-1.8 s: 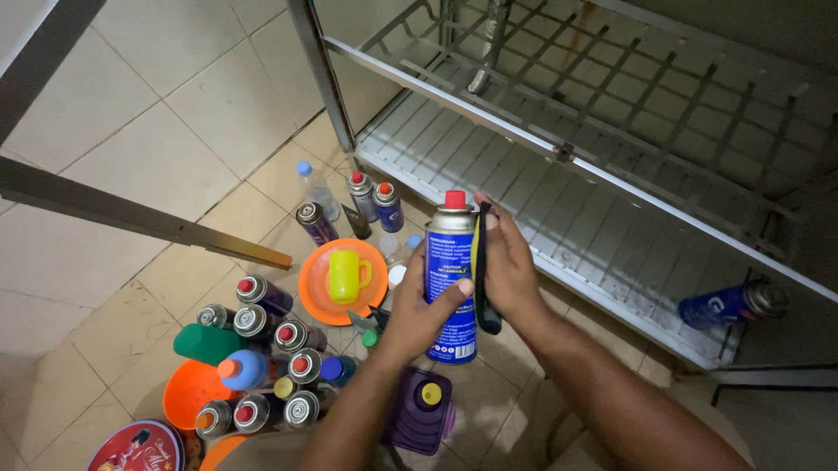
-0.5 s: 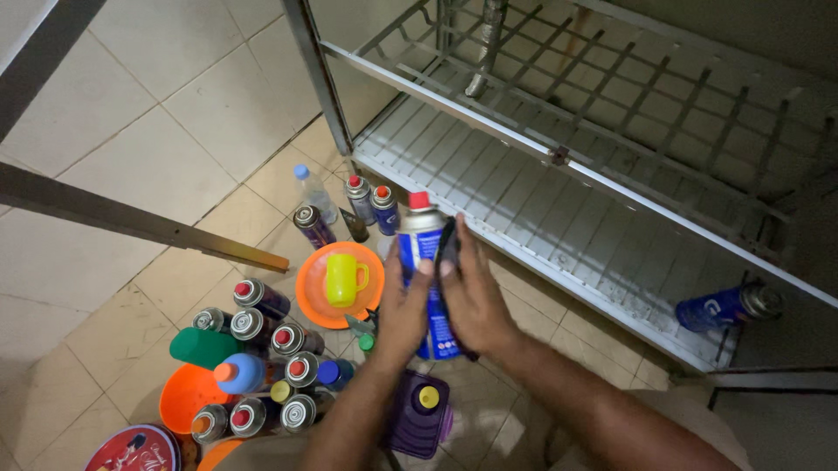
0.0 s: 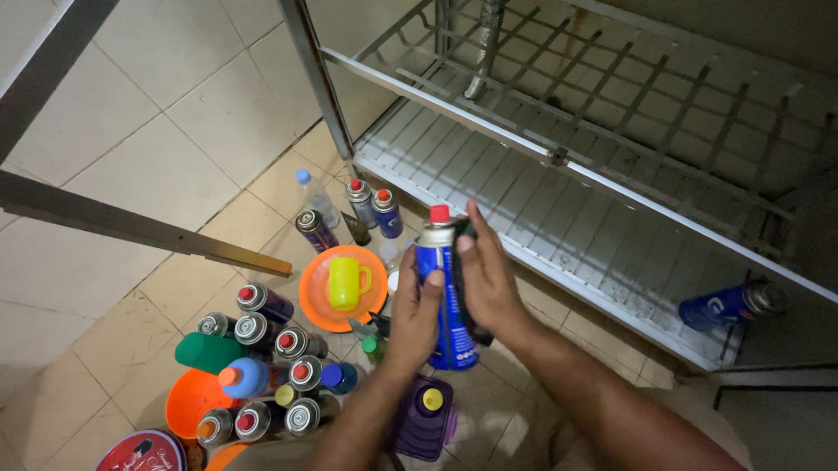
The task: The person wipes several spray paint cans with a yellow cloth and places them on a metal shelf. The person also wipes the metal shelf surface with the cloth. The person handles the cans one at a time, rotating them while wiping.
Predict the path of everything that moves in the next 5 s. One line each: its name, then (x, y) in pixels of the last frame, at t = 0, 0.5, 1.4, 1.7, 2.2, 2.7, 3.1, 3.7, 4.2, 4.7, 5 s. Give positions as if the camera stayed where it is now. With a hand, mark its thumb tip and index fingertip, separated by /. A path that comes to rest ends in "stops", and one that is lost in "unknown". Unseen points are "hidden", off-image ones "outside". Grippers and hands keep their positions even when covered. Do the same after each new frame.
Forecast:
blue spray can with red cap: (448, 290) (403, 263) (465, 309) (448, 317) (432, 291) (383, 267) (445, 294) (369, 273) (387, 267) (380, 273) (394, 277)
yellow and dark gray cloth: (465, 268) (421, 270) (521, 231) (442, 251) (443, 255) (413, 286) (460, 251) (385, 252) (400, 247) (396, 251) (412, 256)
left hand: (437, 274)/(425, 243) (385, 254)/(390, 228) (461, 286)/(452, 264) (424, 274)/(421, 259) (415, 265)/(418, 248) (358, 249)/(379, 246) (438, 269)/(434, 254) (350, 244)/(375, 243) (381, 253)/(384, 238) (362, 239)/(371, 231) (374, 250)/(380, 233)
right hand: (464, 242)/(473, 203) (417, 295)/(440, 236) (566, 191)/(549, 178) (445, 259)/(443, 231) (435, 261)/(442, 220) (411, 295)/(416, 253) (464, 219)/(456, 220) (387, 308)/(392, 254) (404, 286)/(403, 247) (409, 291)/(405, 255) (412, 283)/(436, 225)

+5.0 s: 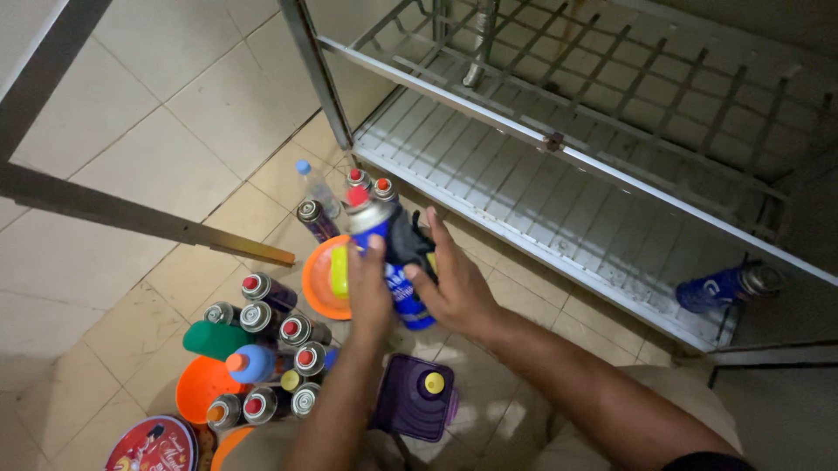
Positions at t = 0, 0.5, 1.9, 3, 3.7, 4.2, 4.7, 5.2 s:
blue spray can with red cap: (393, 264) (477, 265) (714, 331) (731, 334) (707, 308) stops
yellow and dark gray cloth: (410, 243) (508, 235) hidden hidden (598, 353) (531, 312) (460, 285) (402, 312)
left hand: (372, 237)/(378, 221) (489, 257)/(470, 225) (739, 345)/(744, 300) (767, 343)/(778, 320) (689, 317)/(650, 252) (500, 265)/(464, 229) (382, 283)/(357, 260) (342, 347)/(323, 327)
right hand: (410, 270)/(434, 212) (502, 250)/(504, 219) (727, 327)/(741, 326) (702, 300)/(716, 301) (623, 319)/(638, 323) (535, 280)/(530, 282) (465, 294)/(466, 268) (426, 328)/(412, 302)

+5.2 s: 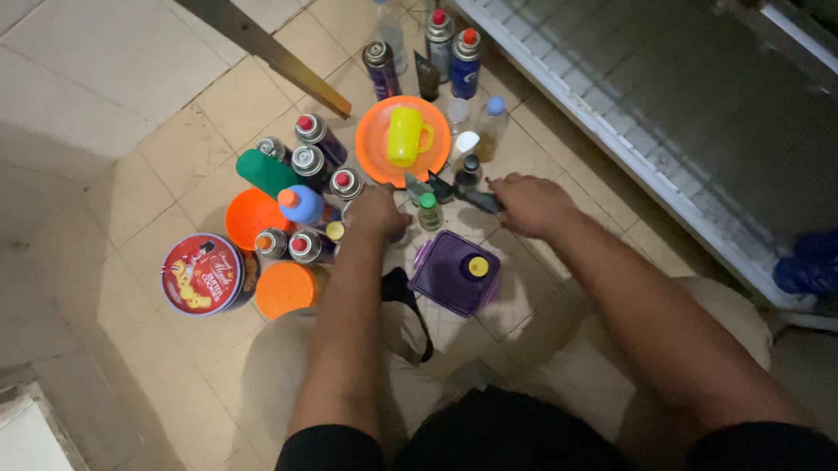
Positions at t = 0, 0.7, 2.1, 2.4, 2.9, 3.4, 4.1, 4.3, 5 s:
white and navy gas can: (348, 183) (354, 189) (348, 131) (423, 125) (496, 118) (515, 129) (484, 134) (508, 174) (505, 148)
yellow and dark gray cloth: (482, 200) (447, 176) (467, 136) (491, 122) (575, 144) (582, 168) (532, 127) (545, 144) (560, 120)
left hand: (409, 221)/(390, 194) (346, 179)/(336, 168) (321, 111)/(314, 100) (376, 110)/(369, 91) (439, 82)/(429, 67) (534, 79)/(460, 16) (474, 57)/(470, 48) (516, 97)/(518, 88) (497, 64)/(523, 63)
right hand: (505, 223)/(496, 192) (463, 193)/(452, 165) (477, 142)/(477, 115) (504, 119)/(506, 105) (580, 109)/(566, 107) (579, 138)/(573, 139) (524, 164)/(533, 119) (547, 141)/(536, 122) (546, 168)/(580, 98)

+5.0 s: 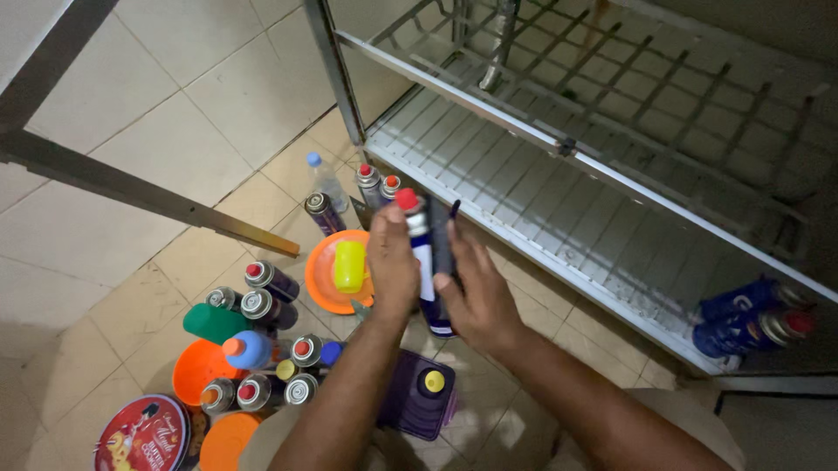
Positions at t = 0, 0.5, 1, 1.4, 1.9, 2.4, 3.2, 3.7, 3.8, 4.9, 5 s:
white and navy gas can: (426, 266) (476, 276) (420, 259) (463, 276) (454, 277) (439, 316) (421, 255) (451, 290) (451, 287) (459, 260) (455, 257)
yellow and dark gray cloth: (443, 242) (484, 207) (438, 243) (464, 215) (468, 224) (431, 224) (440, 244) (456, 240) (460, 240) (473, 227) (466, 227)
left hand: (392, 213)/(413, 209) (485, 262)/(447, 213) (392, 212)/(389, 194) (457, 245)/(455, 227) (463, 246)/(431, 225) (403, 235)/(418, 218) (426, 225)/(402, 209) (442, 249)/(442, 226) (445, 249)/(446, 225) (469, 252)/(447, 221) (464, 246)/(440, 215)
right hand: (440, 277)/(453, 226) (515, 213)/(488, 223) (439, 287)/(445, 230) (493, 225)/(477, 214) (489, 227)/(466, 225) (438, 263)/(446, 213) (448, 254)/(454, 210) (471, 221)/(453, 200) (481, 217)/(454, 203) (499, 205)/(471, 195) (494, 212)/(465, 198)

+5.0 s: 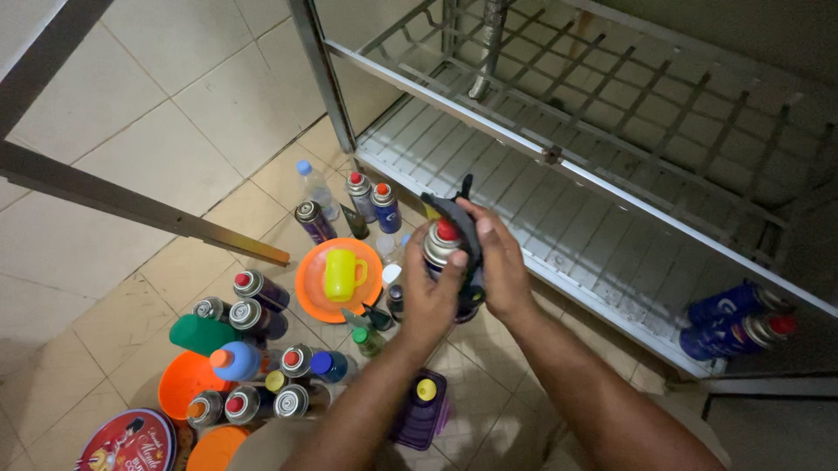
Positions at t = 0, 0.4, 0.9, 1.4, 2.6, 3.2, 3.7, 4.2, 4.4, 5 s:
white and navy gas can: (452, 266) (416, 256) (463, 286) (436, 284) (413, 265) (453, 287) (392, 253) (382, 228) (388, 224) (390, 226)
yellow and dark gray cloth: (462, 235) (444, 273) (461, 234) (471, 236) (436, 269) (480, 261) (437, 261) (454, 243) (465, 233) (465, 256)
left hand: (460, 255)/(436, 224) (383, 230)/(380, 207) (474, 261)/(448, 233) (481, 289)/(443, 247) (418, 230)/(406, 224) (464, 263)/(452, 235) (338, 229)/(370, 218) (313, 221)/(344, 203) (334, 213)/(357, 203) (326, 208)/(358, 194)
right hand: (490, 221)/(461, 206) (451, 244)/(430, 249) (486, 217)/(460, 219) (483, 219)/(470, 217) (442, 262)/(435, 246) (489, 227)/(462, 230) (440, 262)/(440, 248) (449, 244)/(461, 227) (458, 236)/(461, 225) (462, 259)/(456, 246)

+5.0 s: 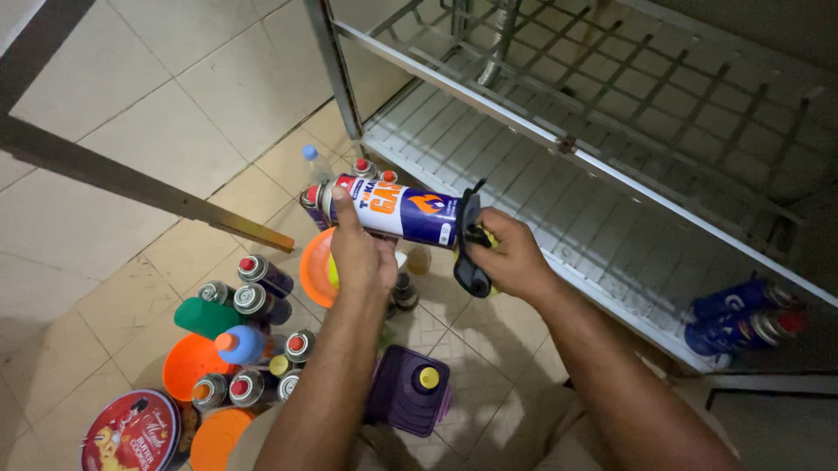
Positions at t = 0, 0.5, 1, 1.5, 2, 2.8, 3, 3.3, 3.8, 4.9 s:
white and navy gas can: (397, 212) (401, 215) (447, 236) (460, 240) (619, 275) (714, 283) (722, 285) (701, 285) stops
yellow and dark gray cloth: (471, 242) (496, 196) (467, 217) (513, 280) (608, 337) (643, 351) (646, 354) (640, 349) (602, 332) (439, 265)
left hand: (333, 191)/(365, 179) (354, 187)/(366, 183) (454, 225)/(436, 200) (459, 218)/(450, 204) (641, 290)/(625, 259) (734, 299)/(728, 268) (752, 302)/(742, 266) (716, 297)/(708, 273) (625, 269)/(595, 234) (334, 270)/(315, 261)
right hand: (469, 245)/(463, 233) (501, 194)/(510, 179) (474, 210)/(472, 190) (509, 272)/(515, 240) (608, 301)/(612, 297) (650, 307)/(664, 304) (651, 308)/(664, 305) (654, 311)/(671, 307) (606, 323)/(615, 323) (430, 267)/(449, 249)

